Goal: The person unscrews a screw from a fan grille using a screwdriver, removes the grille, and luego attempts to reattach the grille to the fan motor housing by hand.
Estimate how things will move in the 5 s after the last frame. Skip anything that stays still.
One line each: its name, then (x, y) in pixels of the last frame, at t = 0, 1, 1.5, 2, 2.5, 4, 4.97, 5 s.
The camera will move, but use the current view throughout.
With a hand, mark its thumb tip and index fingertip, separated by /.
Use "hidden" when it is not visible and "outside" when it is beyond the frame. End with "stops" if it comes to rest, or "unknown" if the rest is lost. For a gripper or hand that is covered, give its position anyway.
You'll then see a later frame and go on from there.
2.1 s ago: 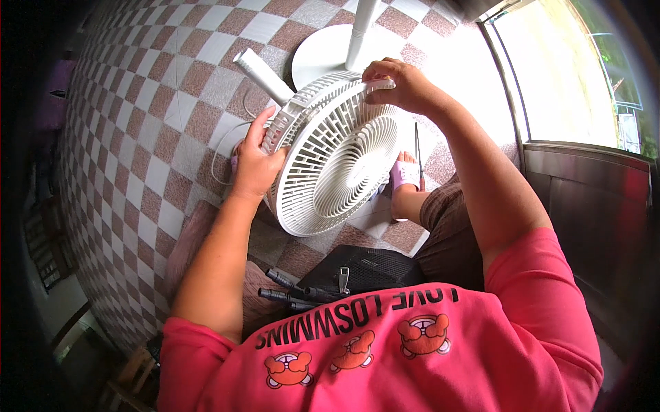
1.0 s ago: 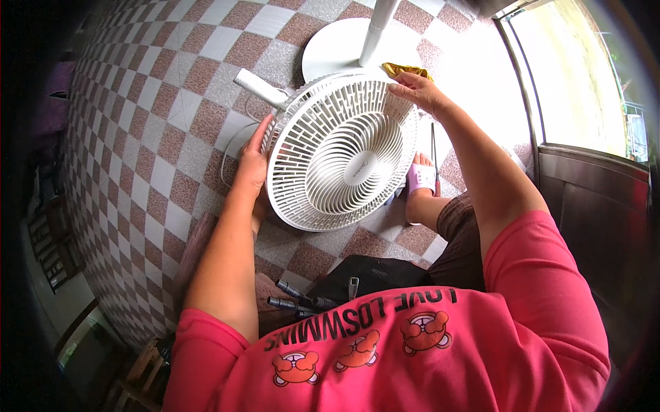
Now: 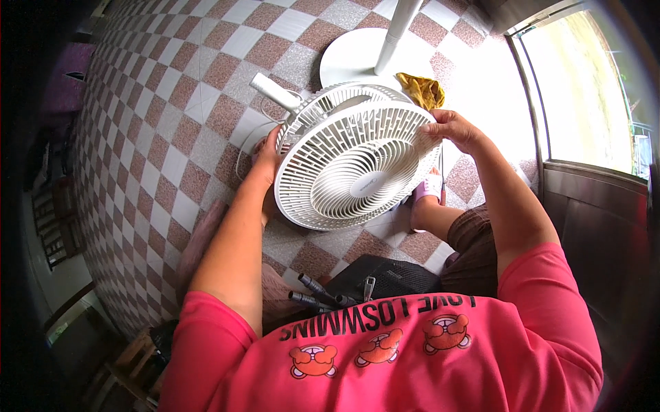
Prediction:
white spiral front fan grille: (357, 165) (357, 159) (355, 161) (356, 156) (354, 152) (357, 149) (351, 152) (351, 152)
white fan motor housing with rear grille: (340, 144) (350, 151) (348, 152) (349, 155) (348, 152) (355, 154) (348, 159) (349, 159)
left hand: (297, 152)/(281, 124) (296, 136)/(294, 127) (292, 141)/(287, 131) (286, 138)/(281, 127) (286, 186)/(280, 193) (283, 150)/(280, 155) (285, 169)/(291, 166) (285, 169)/(291, 165)
right hand: (423, 129)/(417, 125) (423, 135)/(419, 141) (424, 152)/(417, 157) (430, 148)/(418, 154) (423, 148)/(417, 152) (419, 153)/(418, 160) stops

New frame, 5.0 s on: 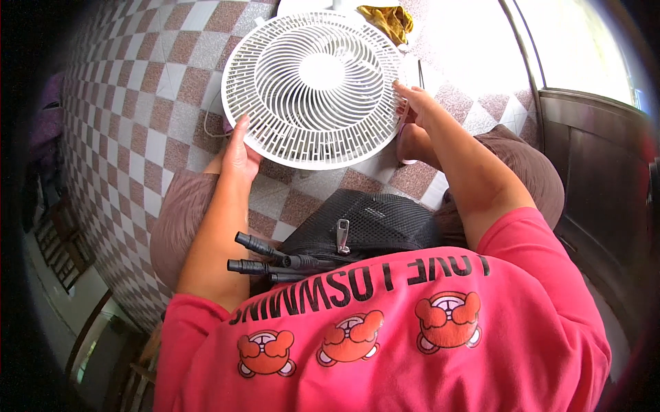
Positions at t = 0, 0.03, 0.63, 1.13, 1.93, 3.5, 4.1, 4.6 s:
white spiral front fan grille: (315, 87) (315, 87) (318, 96) (320, 105) (318, 80) (335, 84) (338, 78) (348, 75)
white fan motor housing with rear grille: (313, 95) (314, 94) (315, 127) (315, 144) (303, 116) (313, 106) (316, 102) (326, 95)
left hand: (246, 115)/(255, 113) (246, 115)/(255, 113) (226, 109)/(245, 109) (220, 110)/(242, 115) (259, 100)/(233, 85) (305, 52)/(295, 25) (307, 41)/(300, 15) (343, 49)/(327, 15)
right hand: (392, 84)/(394, 92) (393, 83)/(394, 91) (393, 96)/(394, 100) (406, 105)/(405, 89) (393, 104)/(393, 99) (387, 158)/(379, 147) (379, 148)/(381, 138) (378, 125)/(390, 114)

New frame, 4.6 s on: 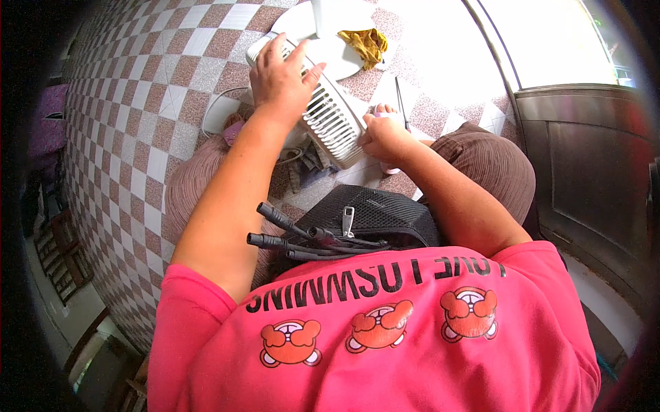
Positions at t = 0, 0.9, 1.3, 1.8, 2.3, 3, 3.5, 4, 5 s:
white spiral front fan grille: (325, 93) (322, 86) (322, 87) (316, 95) (313, 94) (314, 97) (313, 96) (312, 96) (304, 107)
white fan motor housing with rear grille: (307, 111) (289, 113) (287, 112) (285, 120) (278, 121) (281, 123) (279, 123) (279, 122) (284, 129)
left hand: (317, 69)/(303, 42) (348, 127)/(343, 79) (346, 131)/(343, 81) (332, 114)/(297, 64) (335, 123)/(289, 72) (337, 127)/(294, 78) (337, 127)/(291, 79) (329, 127)/(286, 78) (319, 139)/(268, 83)
right hand: (356, 137)/(366, 126) (367, 137)/(368, 123) (367, 137)/(367, 126) (352, 140)/(362, 133) (342, 135)/(342, 105) (351, 131)/(344, 123) (349, 134)/(343, 121) (340, 134)/(344, 124) (334, 158)/(344, 132)

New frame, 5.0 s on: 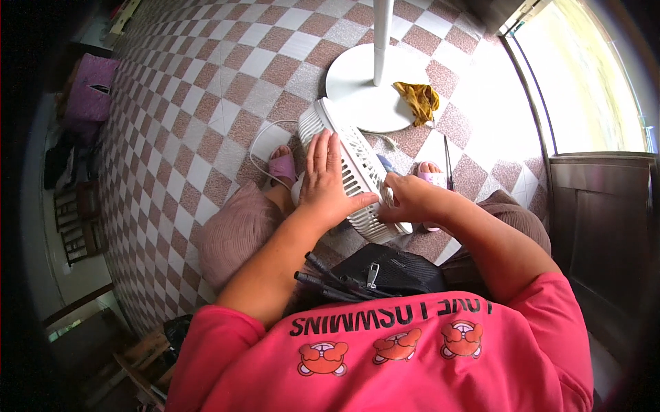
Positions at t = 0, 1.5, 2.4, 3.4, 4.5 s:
white spiral front fan grille: (363, 163) (381, 166) (341, 174) (338, 178) (362, 172)
white fan motor housing with rear grille: (340, 180) (344, 176) (316, 185) (317, 190) (342, 186)
left hand: (371, 196)/(333, 133) (391, 213)/(365, 147) (298, 143)/(302, 127) (292, 142)/(293, 126) (320, 114)/(317, 103)
right hand: (382, 217)/(395, 192) (378, 165)/(384, 154) (331, 219)/(333, 166) (344, 194)/(342, 192) (395, 223)/(389, 229)

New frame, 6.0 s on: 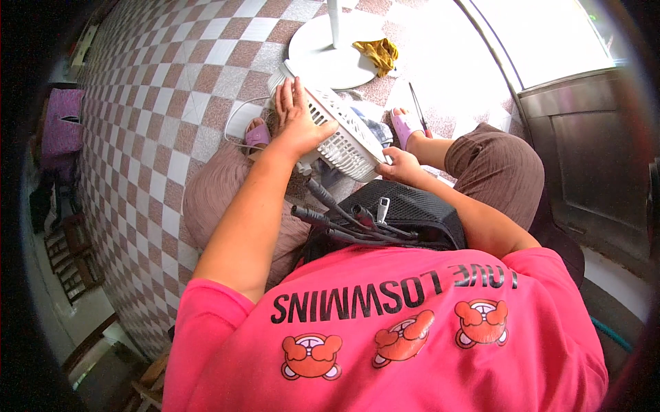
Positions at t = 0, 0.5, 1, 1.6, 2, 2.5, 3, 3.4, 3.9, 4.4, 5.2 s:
white spiral front fan grille: (341, 115) (336, 106) (340, 108) (336, 112) (323, 121) (317, 132) (310, 137) (312, 136) (313, 143) stops
white fan motor housing with rear grille: (324, 134) (320, 128) (323, 129) (320, 132) (313, 146) (309, 149) (306, 148) (309, 142) (310, 147) stops
left hand: (333, 124)/(292, 79) (344, 120)/(300, 75) (347, 117)/(300, 71) (336, 122)/(293, 77) (319, 146)/(268, 113) (301, 174)/(253, 131) (282, 171)/(245, 145) (265, 153)/(246, 153) (248, 156)/(252, 158) (250, 145)/(244, 142) (249, 119)/(245, 121)
right hand: (376, 166)/(378, 155) (378, 157)/(387, 151) (383, 152)/(390, 145) (384, 156)/(387, 147) (364, 169)/(371, 158) (367, 165)/(370, 167) (366, 159)/(367, 163) (371, 149)/(366, 157) (371, 160)/(370, 165) stops

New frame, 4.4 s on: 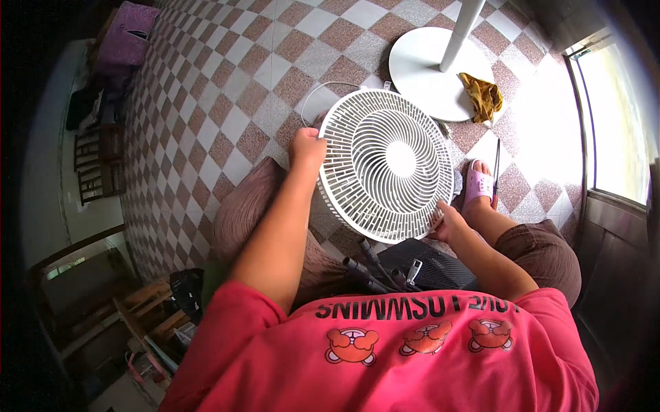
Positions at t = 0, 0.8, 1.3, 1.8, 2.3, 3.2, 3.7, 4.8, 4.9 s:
white spiral front fan grille: (388, 164) (387, 164) (387, 163) (381, 162) (379, 162) (380, 154) (378, 158) (378, 152) (379, 151)
white fan motor housing with rear grille: (381, 168) (382, 167) (383, 167) (377, 165) (373, 167) (373, 161) (372, 163) (371, 158) (373, 156)
left hand: (321, 140)/(316, 134) (329, 112)/(324, 111) (334, 112)/(323, 119) (327, 113)/(322, 123) (328, 122)/(321, 130) (328, 106)/(324, 114) (325, 115)/(315, 126) (325, 121)/(322, 126) (326, 116)/(325, 122)
right hand: (437, 201)/(430, 206) (434, 205)/(431, 207) (433, 204)/(431, 206) (427, 200)/(423, 206) (421, 203)/(415, 211) (418, 203)/(409, 211) (410, 208)/(400, 217) (403, 207)/(393, 212) (402, 206)/(391, 212)

